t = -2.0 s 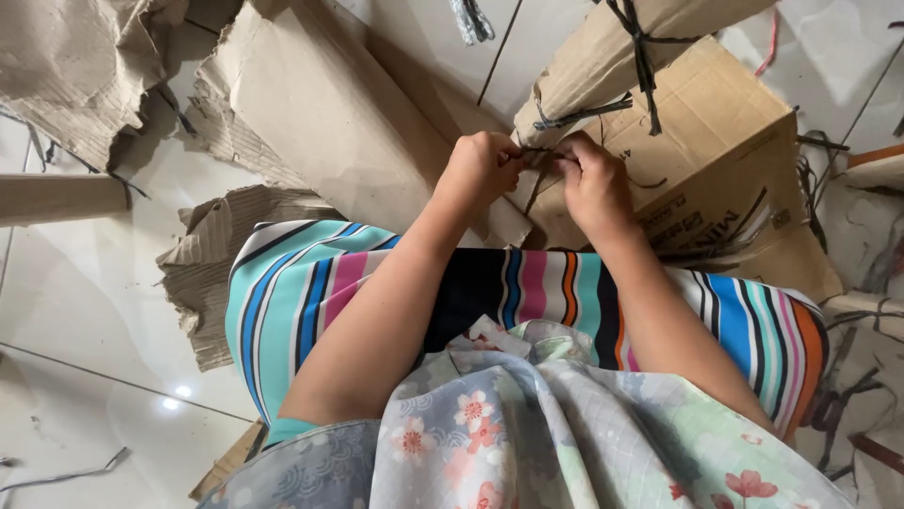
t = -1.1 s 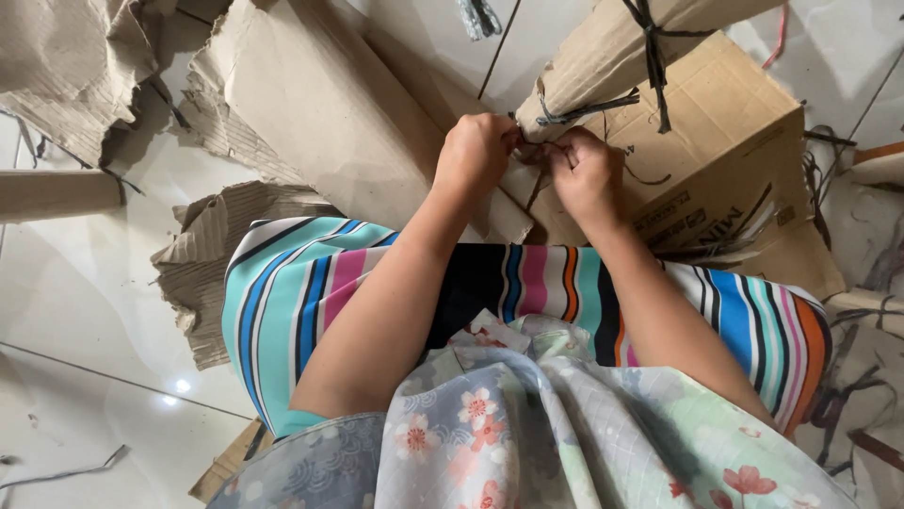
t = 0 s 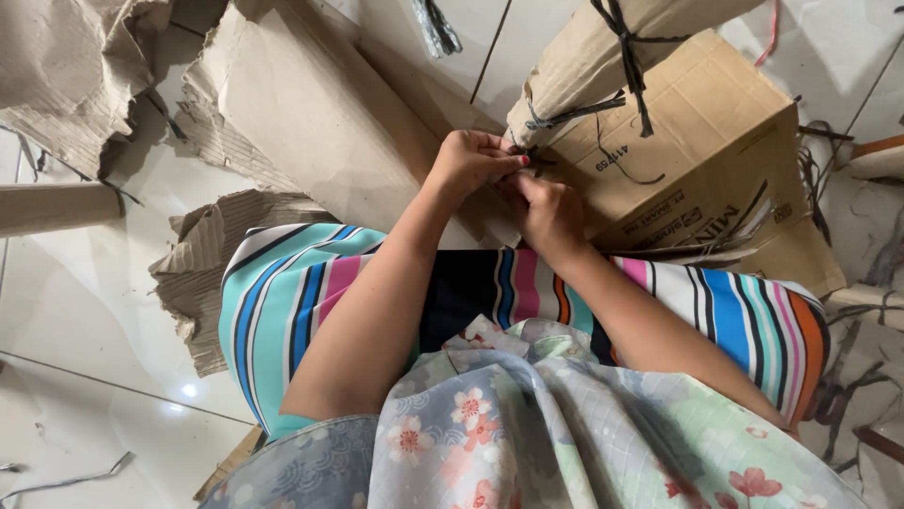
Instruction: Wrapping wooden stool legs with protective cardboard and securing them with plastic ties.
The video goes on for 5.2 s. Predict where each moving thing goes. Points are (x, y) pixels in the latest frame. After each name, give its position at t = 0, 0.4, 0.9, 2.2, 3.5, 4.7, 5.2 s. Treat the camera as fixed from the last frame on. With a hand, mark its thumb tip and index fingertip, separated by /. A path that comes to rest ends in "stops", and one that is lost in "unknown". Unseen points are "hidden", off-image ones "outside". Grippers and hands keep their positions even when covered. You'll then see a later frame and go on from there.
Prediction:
left hand: (522, 165)/(513, 155) (518, 166)/(513, 156) (518, 166)/(514, 157) (522, 166)/(518, 167) (522, 165)/(519, 157) (502, 145)/(494, 148) (485, 156)/(486, 161)
right hand: (505, 187)/(509, 193) (537, 164)/(542, 150) (534, 185)/(522, 182) (524, 157)/(547, 143) (527, 155)/(522, 149) (549, 152)/(553, 148) (562, 152)/(575, 146)

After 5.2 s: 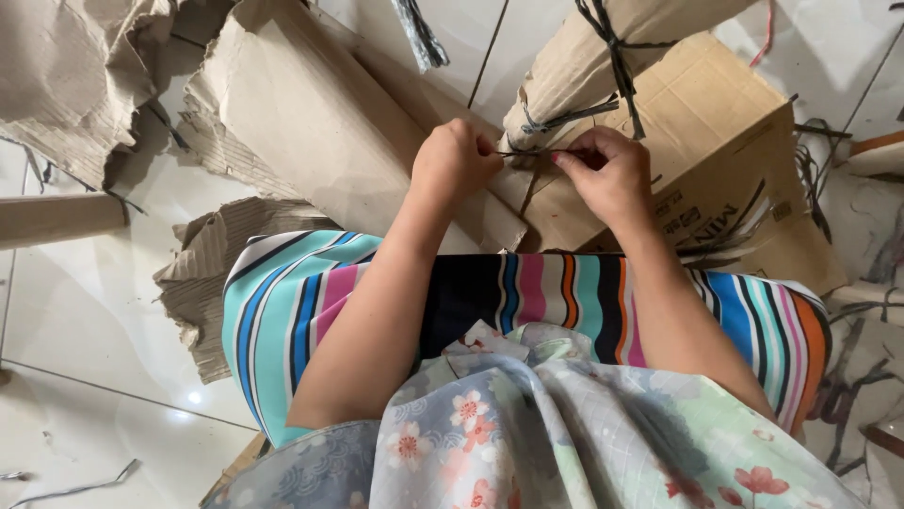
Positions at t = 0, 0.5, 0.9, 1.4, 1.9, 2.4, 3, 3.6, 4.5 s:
wooden stool with cardboard-wrapped legs: (600, 54) (600, 54) outside outside outside outside outside outside outside
short black plastic tie: (525, 153) (525, 150) (359, 152) stops
left hand: (483, 163)/(484, 168) (507, 201)/(499, 178) (502, 181)/(443, 74) (541, 119)/outside (350, 7)/outside (284, 117)/outside (639, 237)/(616, 240) (549, 172)/(593, 183) (560, 176)/(597, 164)
right hand: (559, 158)/(571, 152) (554, 115)/(637, 49) (539, 97)/(595, 45) (512, 81)/(564, 9) (433, 114)/(467, 36) (335, 160)/(347, 61) (577, 73)/(583, 50) (592, 24)/(601, 4) outside

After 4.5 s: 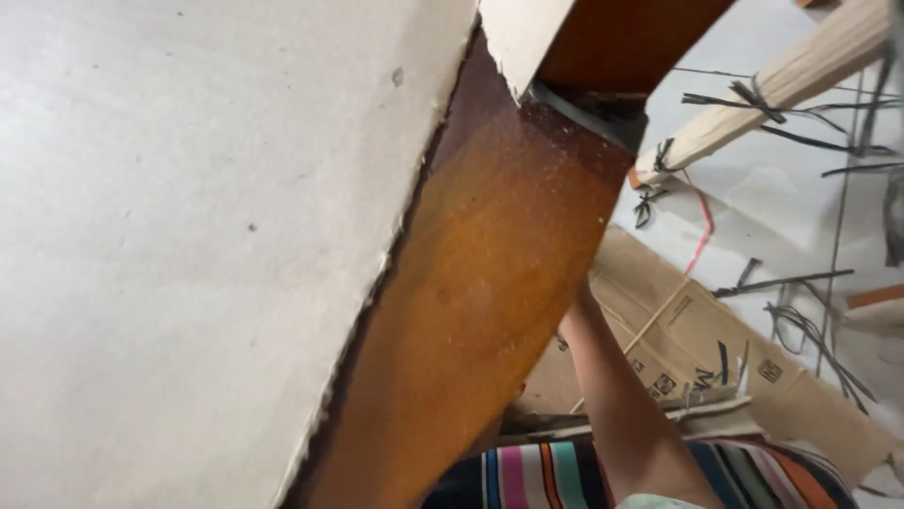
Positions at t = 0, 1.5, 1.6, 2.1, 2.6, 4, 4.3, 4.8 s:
wooden stool with cardboard-wrapped legs: (381, 240) (272, 384) (234, 404) (317, 295) (312, 311) (281, 423) stops
small torn corrugated cardboard piece: hidden hidden hidden hidden hidden (515, 494) (515, 494) (552, 493)
left hand: (501, 404)/(525, 397) (291, 430)/(160, 433) (274, 423)/(118, 441) (544, 505)/(509, 458) (532, 450)/(510, 380) (547, 508)/(548, 444) outside/(555, 445) (527, 470)/(519, 447)
right hand: (517, 213)/(541, 188) (488, 348)/(532, 327) (472, 360)/(513, 346) (494, 377)/(529, 343) (494, 375)/(518, 345) (520, 393)/(526, 386) (530, 424)/(534, 421) (641, 455)/(622, 453)

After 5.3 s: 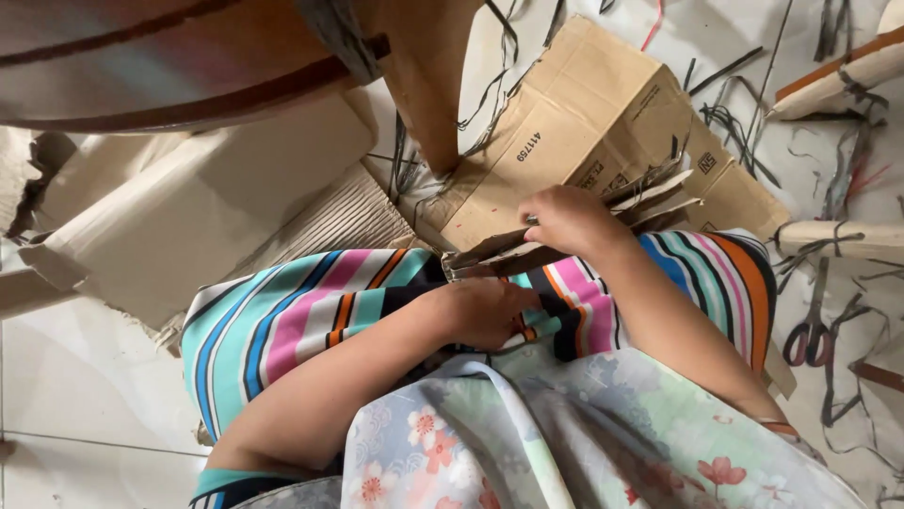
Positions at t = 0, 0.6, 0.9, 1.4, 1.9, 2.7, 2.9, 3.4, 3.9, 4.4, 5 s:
small torn corrugated cardboard piece: (520, 252) (525, 171) (512, 179) (546, 296) (278, 193) (311, 219) (432, 180) (450, 163) (359, 136) (347, 143) (347, 143)
long black plastic tie: hidden hidden hidden hidden hidden hidden hidden hidden (545, 203) (516, 205) (515, 207)
left hand: (516, 326)/(541, 308) (495, 232)/(423, 152) (470, 227)/(449, 189) (537, 262)/(532, 160) (329, 262)/(301, 223) (391, 187)/(405, 196) (392, 191)/(403, 199) (433, 176)/(433, 176) (422, 163)/(354, 116) (481, 239)/(492, 254) (436, 213)/(444, 237)
right hand: (530, 236)/(524, 221) (578, 128)/(573, 130) (572, 112)/(557, 109) (507, 199)/(497, 188) (472, 207)/(472, 198) (479, 189)/(474, 148) (484, 194)/(479, 142) (464, 170)/(477, 156) (509, 137)/(510, 136) (624, 98)/(574, 141) (580, 194)/(587, 180)

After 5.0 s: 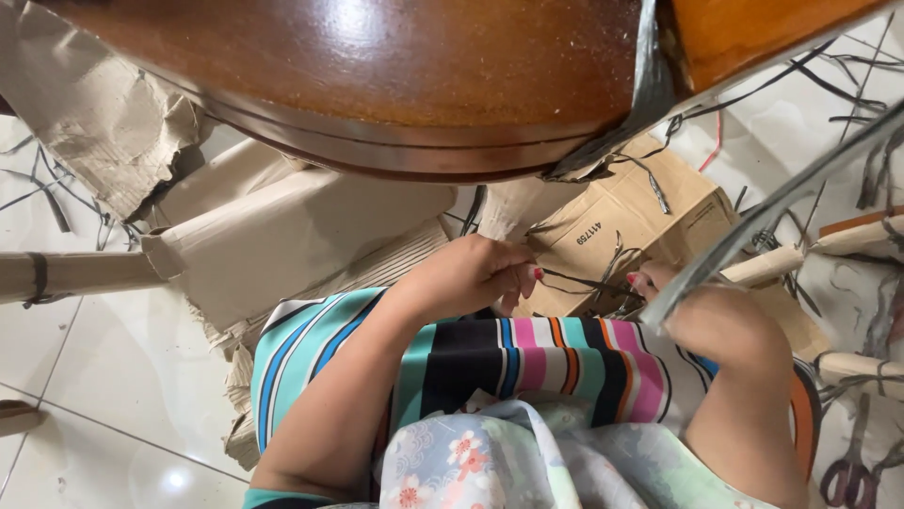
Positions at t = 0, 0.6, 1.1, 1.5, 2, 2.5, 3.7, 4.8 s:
long black plastic tie: (582, 281) (563, 287) (570, 306) (610, 287) (632, 162) (597, 164) (499, 200) (542, 225)
left hand: (523, 272)/(525, 294) (500, 285)/(516, 305) (518, 295)/(517, 321) (519, 272)/(504, 296) (440, 184)/(442, 180) (456, 180)/(463, 181) (474, 229)/(480, 249) (556, 268)/(539, 264)
right hand: (639, 282)/(642, 271) (586, 296)/(641, 310) (615, 327)/(630, 332) (708, 288)/(709, 288) (664, 175)/(655, 169) (609, 156)/(606, 156) (621, 207)/(619, 196) (600, 241)/(589, 188)

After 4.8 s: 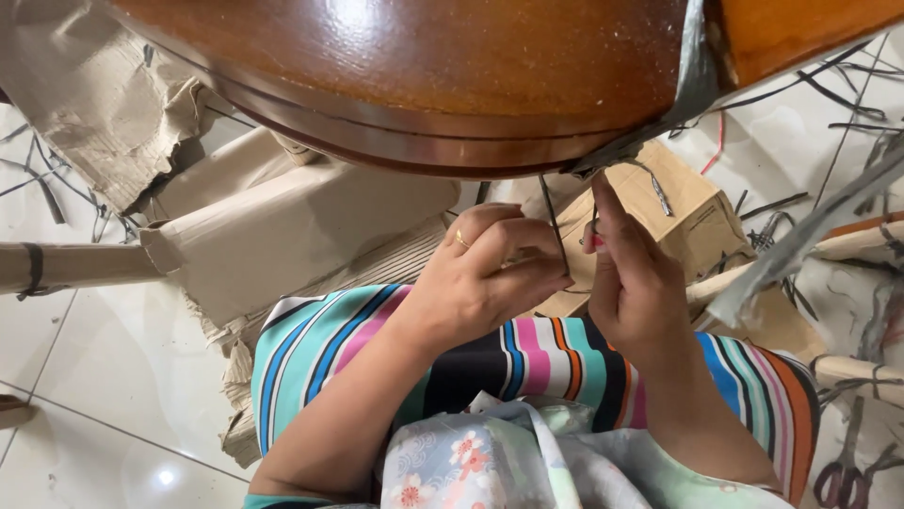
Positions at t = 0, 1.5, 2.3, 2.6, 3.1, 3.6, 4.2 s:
long black plastic tie: (554, 223) (569, 218) (559, 222) (547, 217) (573, 180) (560, 181) (595, 210)
left hand: (568, 267)/(552, 263) (562, 217)/(586, 187) (537, 218)/(542, 213) (502, 175)/(522, 185) (502, 136)/(522, 145) (548, 187)/(531, 165) (570, 201)/(571, 189)
right hand: (611, 241)/(602, 188) (591, 221)/(562, 219) (587, 227)/(585, 229) (561, 245)/(566, 248) (619, 222)/(616, 235) (583, 175)/(590, 184) (612, 228)/(606, 243)

